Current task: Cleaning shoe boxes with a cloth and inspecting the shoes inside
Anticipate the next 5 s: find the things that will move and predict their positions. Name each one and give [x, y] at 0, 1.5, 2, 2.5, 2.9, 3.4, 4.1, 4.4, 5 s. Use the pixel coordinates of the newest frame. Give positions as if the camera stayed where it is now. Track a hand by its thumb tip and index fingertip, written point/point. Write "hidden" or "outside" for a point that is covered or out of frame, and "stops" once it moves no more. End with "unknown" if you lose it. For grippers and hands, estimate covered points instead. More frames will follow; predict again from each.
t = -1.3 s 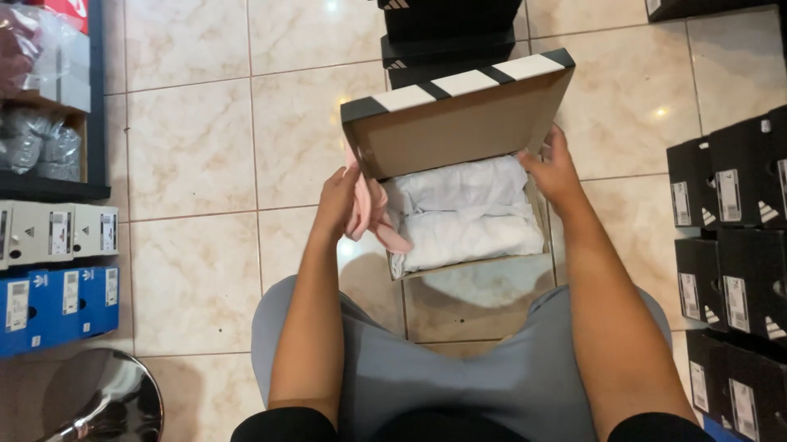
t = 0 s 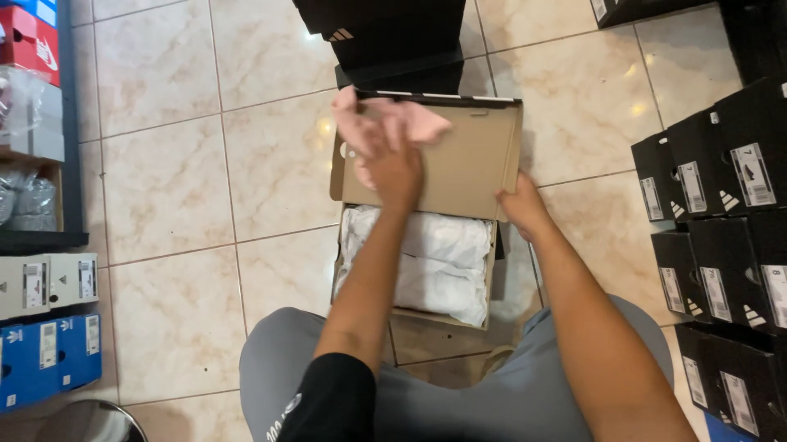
pink cloth: [384, 125] [417, 217] [322, 277] [353, 275] [323, 336] [634, 358] outside outside outside
black Adidas shoe box: [422, 209] [428, 198] [427, 252] [427, 242] [414, 262] hidden outside outside outside
left hand: [417, 144]/[407, 120] [403, 219]/[423, 198] [336, 266]/[339, 247] [366, 242]/[359, 240] [318, 299]/[321, 291] [634, 229]/[603, 210] outside outside outside
right hand: [497, 186]/[500, 168] [509, 182]/[514, 153] [492, 212]/[510, 198] [477, 206]/[497, 216] [493, 234]/[511, 226] outside outside outside outside

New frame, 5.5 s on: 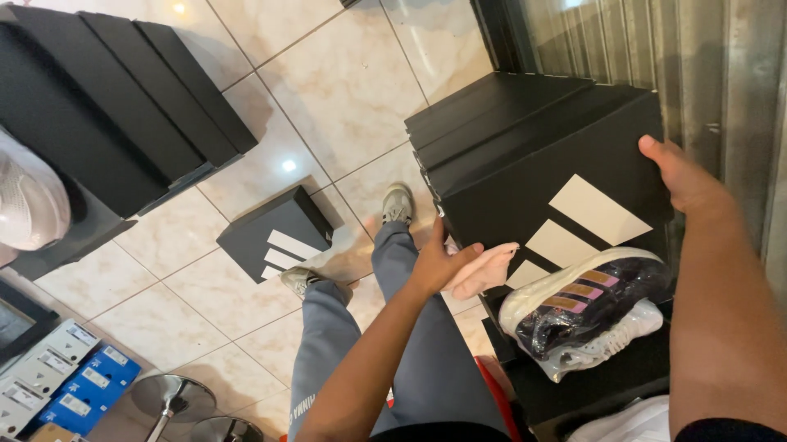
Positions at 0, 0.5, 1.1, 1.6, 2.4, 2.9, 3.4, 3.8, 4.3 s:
pink cloth: [482, 270] [362, 284] [255, 293] [255, 238] [247, 219] [244, 235] [248, 228] [293, 239] [289, 244]
black Adidas shoe box: [556, 203] [508, 244] hidden hidden hidden hidden hidden hidden hidden
left hand: [477, 250]/[455, 213] [331, 270]/[350, 250] [221, 318]/[239, 300] [240, 246]/[227, 238] [242, 249]/[230, 241] [238, 250]/[228, 242] [227, 255]/[229, 242] [231, 251]/[225, 240] [232, 250]/[225, 241]
right hand: [646, 142]/[645, 143] [491, 244]/[504, 205] [255, 300]/[258, 282] [261, 256]/[245, 242] [244, 217]/[252, 204] [241, 249]/[235, 240] [246, 237]/[235, 226] [291, 252]/[277, 238] [289, 261]/[272, 251]

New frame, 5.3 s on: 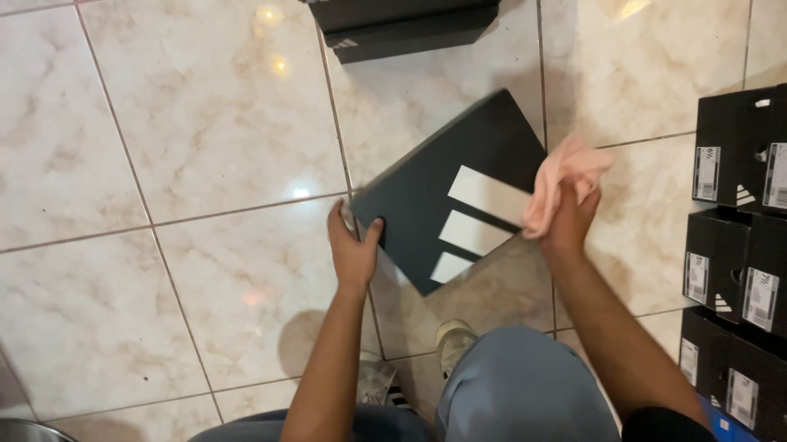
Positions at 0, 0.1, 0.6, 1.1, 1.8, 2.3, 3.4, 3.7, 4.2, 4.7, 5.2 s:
pink cloth: [563, 178] [567, 153] [489, 240] [548, 143] [526, 188] [632, 177] [398, 264] [375, 267] [410, 218] [472, 300] [442, 319]
black Adidas shoe box: [453, 193] [461, 181] [450, 165] [446, 181] [448, 180] [463, 170] [441, 222] stops
left hand: [381, 216]/[346, 198] [396, 212]/[356, 181] [415, 209]/[381, 177] [491, 277]/[484, 265] [446, 204]/[423, 163] [293, 161]/[314, 139] [337, 247]/[335, 212] [333, 242]/[333, 210] [324, 238]/[326, 209] [328, 239]/[328, 213] [332, 232]/[334, 206]
right hand: [563, 170]/[589, 170] [572, 144]/[586, 137] [488, 242]/[507, 230] [556, 139]/[562, 126] [537, 198]/[537, 187] [608, 212]/[611, 199] [431, 314]/[397, 310] [391, 316]/[351, 306] [418, 276]/[384, 256] [498, 302]/[469, 305] [479, 309]/[445, 307]

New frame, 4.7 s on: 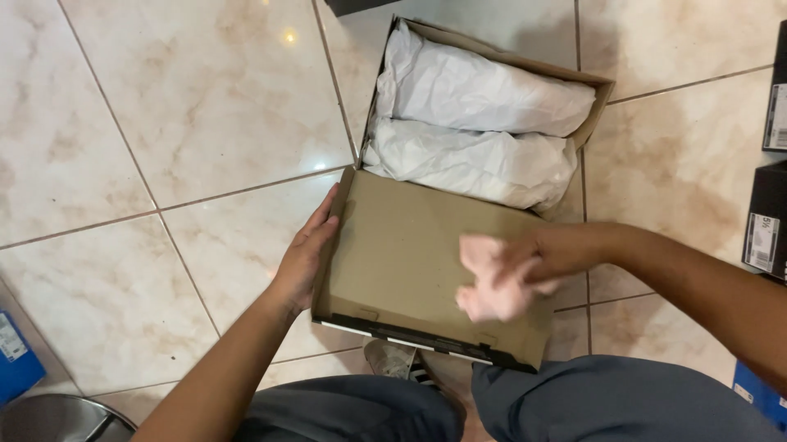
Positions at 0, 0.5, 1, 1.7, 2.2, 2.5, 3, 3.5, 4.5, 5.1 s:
pink cloth: [496, 280] [462, 304] [663, 193] [619, 151] [586, 221] [544, 236] [602, 274] hidden hidden hidden
black Adidas shoe box: [465, 194] [465, 193] [498, 116] [487, 114] [481, 162] [476, 168] [520, 172] hidden hidden hidden
left hand: [335, 217]/[336, 188] [338, 209]/[340, 181] [365, 124]/[359, 114] [378, 96]/[358, 94] [422, 156]/[388, 138] [427, 172]/[399, 156] [441, 186]/[410, 145] unknown
right hand: [526, 282]/[492, 286] [504, 292]/[465, 290] [649, 161]/[641, 133] [598, 123]/[599, 105] [550, 197]/[541, 202] [519, 205]/[514, 178] [578, 247]/[578, 180] unknown

